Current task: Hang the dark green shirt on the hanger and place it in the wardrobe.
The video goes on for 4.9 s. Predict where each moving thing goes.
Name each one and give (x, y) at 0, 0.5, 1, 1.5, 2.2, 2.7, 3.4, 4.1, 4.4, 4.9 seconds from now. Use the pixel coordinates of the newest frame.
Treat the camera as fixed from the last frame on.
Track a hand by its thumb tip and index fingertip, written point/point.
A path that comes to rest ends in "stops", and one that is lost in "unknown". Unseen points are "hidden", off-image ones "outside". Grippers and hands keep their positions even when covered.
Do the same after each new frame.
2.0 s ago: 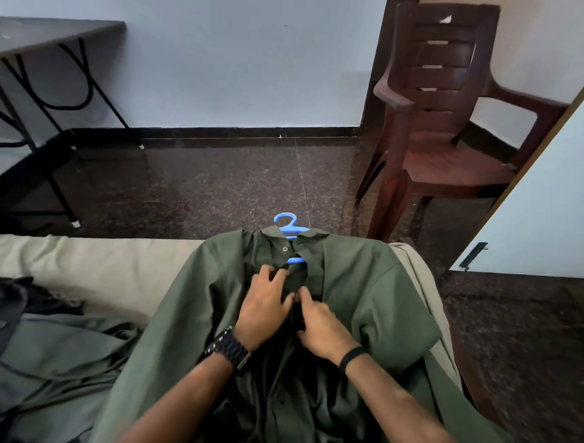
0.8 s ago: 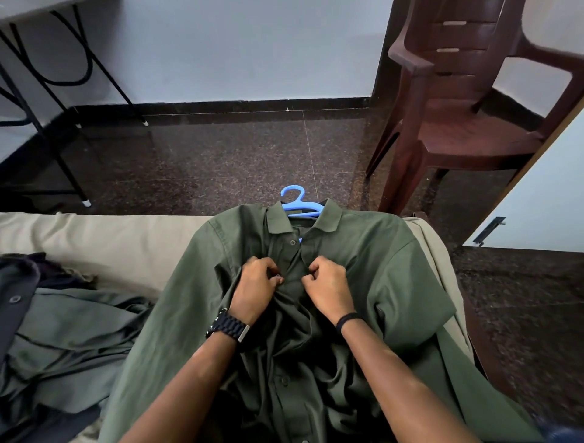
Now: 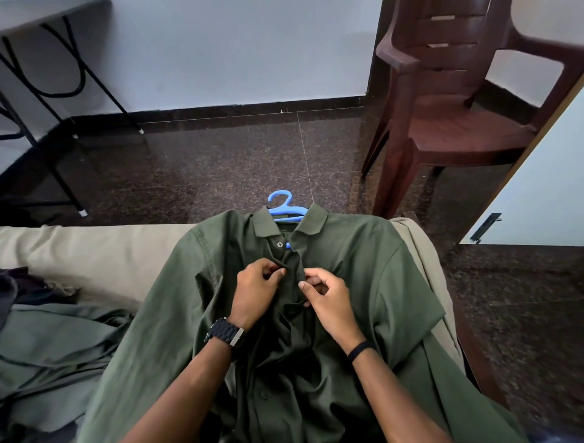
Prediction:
dark green button-up shirt: (290, 338) (287, 332) (287, 332) (287, 333) (289, 333) (292, 326) (289, 318) (290, 314) stops
left hand: (283, 270)/(279, 274) (281, 270)/(281, 274) (281, 266)/(286, 273) (282, 265)/(287, 272) (285, 263)/(289, 273) (285, 268)/(282, 261) (281, 243)/(278, 252) (286, 229)/(292, 231) stops
right hand: (301, 282)/(299, 272) (295, 274)/(291, 268) (290, 273)/(286, 266) (295, 268)/(287, 269) (290, 269)/(289, 271) (301, 263)/(296, 266) (282, 222)/(297, 236) (295, 233)/(295, 229) (296, 234)/(294, 234) (300, 228)/(292, 227)

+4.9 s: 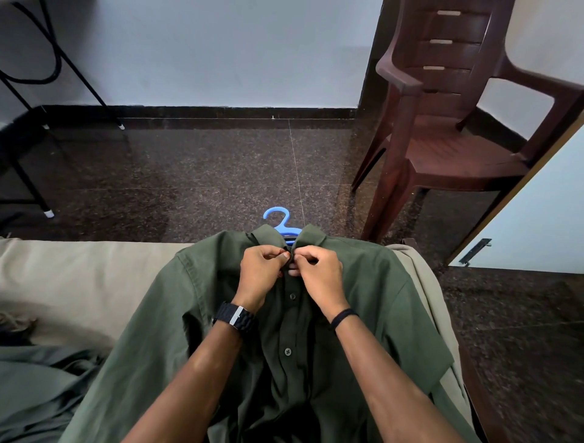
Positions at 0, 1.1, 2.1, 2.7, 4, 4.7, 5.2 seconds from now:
dark green button-up shirt: (287, 354) (288, 354) (291, 337) (299, 335) outside hidden hidden
blue plastic hanger: (284, 230) (284, 230) (285, 229) (310, 181) hidden hidden hidden
left hand: (286, 254)/(290, 256) (284, 247)/(290, 257) (276, 236)/(267, 217) (298, 195)/(293, 181) unknown
right hand: (299, 256)/(290, 254) (294, 250)/(293, 255) (309, 244)/(318, 232) (334, 213)/(341, 210) unknown

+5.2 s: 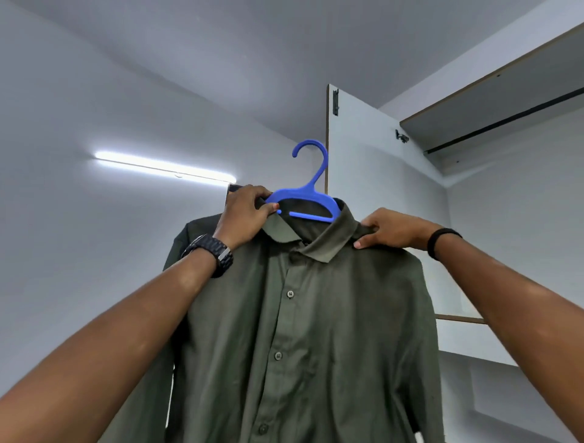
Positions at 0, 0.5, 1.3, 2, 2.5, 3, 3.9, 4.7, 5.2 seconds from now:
dark green button-up shirt: (292, 343) (318, 296) (431, 325) (549, 364) (539, 227) (573, 174) outside outside outside
blue plastic hanger: (307, 192) (309, 144) (400, 180) (517, 259) (514, 169) (551, 106) outside outside outside
left hand: (276, 203)/(273, 197) (287, 168)/(274, 164) (336, 236)/(331, 231) (493, 319)/(475, 302) (494, 199)/(473, 200) (535, 147)/(518, 150) outside outside outside
right hand: (355, 249)/(363, 246) (368, 178)/(398, 180) (508, 194)/(502, 200) outside (573, 172)/(573, 173) outside outside outside outside

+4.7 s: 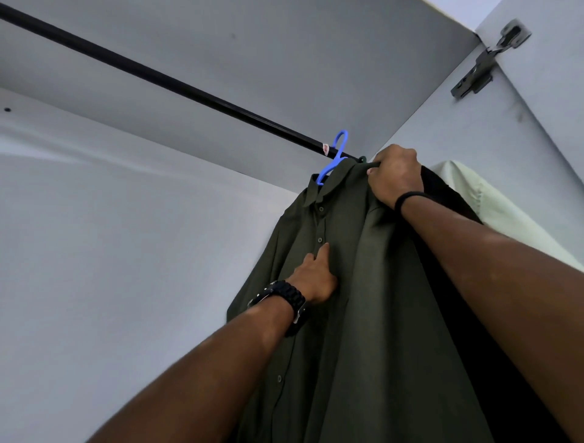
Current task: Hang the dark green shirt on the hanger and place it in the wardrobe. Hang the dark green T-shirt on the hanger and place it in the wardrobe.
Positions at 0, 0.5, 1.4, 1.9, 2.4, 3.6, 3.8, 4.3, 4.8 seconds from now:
dark green button-up shirt: (351, 315) (363, 318) (361, 353) hidden hidden hidden hidden hidden hidden
blue plastic hanger: (335, 162) (344, 173) (353, 173) (353, 173) hidden hidden hidden hidden hidden
left hand: (332, 276)/(325, 240) (350, 236)/(341, 229) (417, 326)/(412, 309) outside unknown
right hand: (380, 167)/(378, 171) (371, 186)/(374, 178) (412, 317)/(411, 305) outside unknown

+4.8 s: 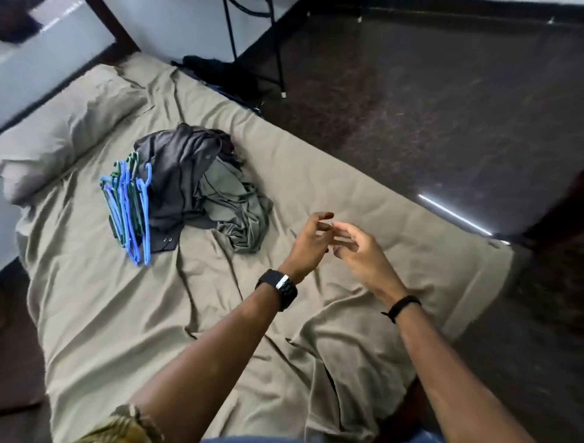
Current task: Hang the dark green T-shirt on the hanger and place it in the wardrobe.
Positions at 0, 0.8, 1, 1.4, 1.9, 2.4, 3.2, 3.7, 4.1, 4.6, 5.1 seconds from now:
dark green printed T-shirt: (235, 206) (235, 206) (234, 202) (261, 224) (267, 235) (314, 261) (330, 272) (328, 266) (330, 267) (324, 278) (329, 273)
left hand: (328, 234)/(330, 220) (240, 213)/(245, 201) (222, 222)/(225, 201) (225, 222)/(222, 197) (256, 244)/(265, 237) (308, 249)/(310, 246) (299, 253)/(306, 250) (289, 224)/(299, 220) (300, 242)/(300, 223) (317, 231)/(327, 239) (300, 266)/(293, 261)
right hand: (336, 248)/(328, 225) (245, 226)/(250, 206) (250, 232)/(248, 210) (282, 234)/(287, 238) (281, 253)/(277, 245) (366, 256)/(364, 269) (405, 293)/(383, 278) (382, 288)/(397, 273) (376, 292)/(404, 279) (284, 274)/(298, 270) (315, 278)/(334, 258)

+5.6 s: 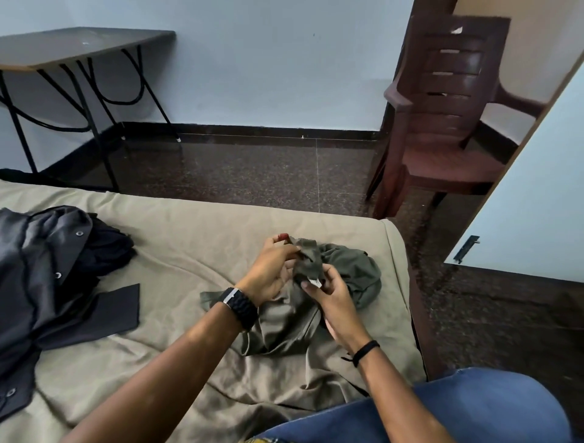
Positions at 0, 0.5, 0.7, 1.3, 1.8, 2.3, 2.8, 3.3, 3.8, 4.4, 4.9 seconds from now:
dark green printed T-shirt: (306, 297) (306, 298) (307, 295) (307, 285) (320, 270) (320, 238) (359, 35) hidden (260, 147) (283, 272) (276, 302)
left hand: (300, 247)/(294, 234) (310, 260)/(313, 256) (318, 259)/(324, 258) (317, 318)/(301, 269) (316, 306)/(295, 267) (257, 183)/(268, 184) outside unknown
right hand: (301, 278)/(305, 267) (315, 275)/(332, 248) (327, 280)/(318, 236) (333, 239)/(339, 235) (353, 194)/(345, 194) (380, 139)/(410, 146) outside unknown

